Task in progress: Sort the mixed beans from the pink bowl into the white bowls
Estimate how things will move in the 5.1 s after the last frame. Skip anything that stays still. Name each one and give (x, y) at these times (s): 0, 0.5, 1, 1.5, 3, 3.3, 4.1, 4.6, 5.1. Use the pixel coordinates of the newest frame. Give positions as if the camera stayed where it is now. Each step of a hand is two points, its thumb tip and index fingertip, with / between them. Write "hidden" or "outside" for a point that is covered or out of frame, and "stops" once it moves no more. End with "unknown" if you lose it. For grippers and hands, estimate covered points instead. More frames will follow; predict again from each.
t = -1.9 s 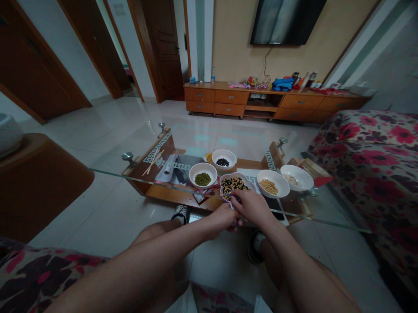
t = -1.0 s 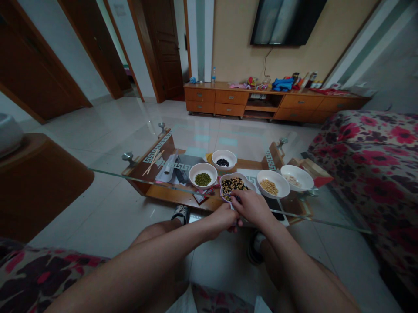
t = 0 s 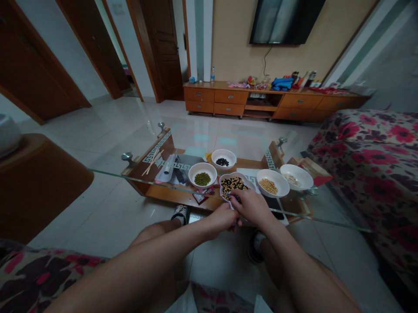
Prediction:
small purple spoon: (233, 195) (233, 195) (233, 196) (233, 196) (243, 196) stops
right hand: (232, 197)/(232, 196) (232, 197)/(232, 196) (231, 197)/(231, 197) (232, 197)/(230, 197) (243, 197)/(241, 197) (246, 198)/(244, 198) (242, 197)/(240, 195) stops

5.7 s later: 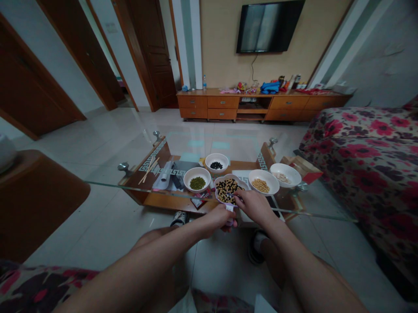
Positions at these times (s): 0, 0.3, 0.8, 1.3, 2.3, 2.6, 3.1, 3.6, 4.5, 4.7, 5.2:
small purple spoon: (236, 196) (234, 185) (228, 168) (237, 189) (236, 191) (243, 184) (264, 179) (247, 188) (243, 188) stops
right hand: (236, 198)/(234, 196) (233, 184)/(232, 183) (229, 171)/(230, 169) (237, 191)/(236, 189) (235, 193)/(235, 192) (242, 186)/(241, 184) (264, 181)/(265, 180) (246, 189)/(246, 189) (242, 189)/(242, 189) stops

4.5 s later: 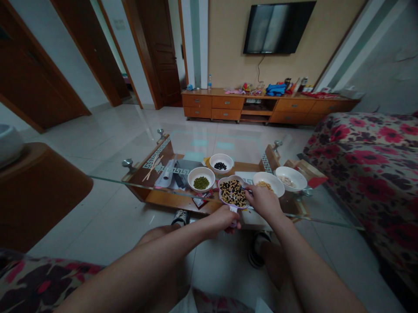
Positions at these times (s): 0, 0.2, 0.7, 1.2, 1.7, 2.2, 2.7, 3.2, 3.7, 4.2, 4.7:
small purple spoon: (247, 190) (247, 189) (247, 189) (246, 190) (246, 189) (268, 183) (244, 193) (241, 198) (237, 196) (237, 195) (220, 183)
right hand: (246, 191)/(246, 191) (246, 191)/(246, 191) (246, 191)/(246, 191) (246, 191)/(245, 191) (246, 190)/(245, 190) (268, 183)/(269, 183) (244, 195)/(242, 194) (240, 199)/(238, 199) (237, 198)/(235, 197) (237, 196)/(235, 196) (221, 186)/(218, 182)

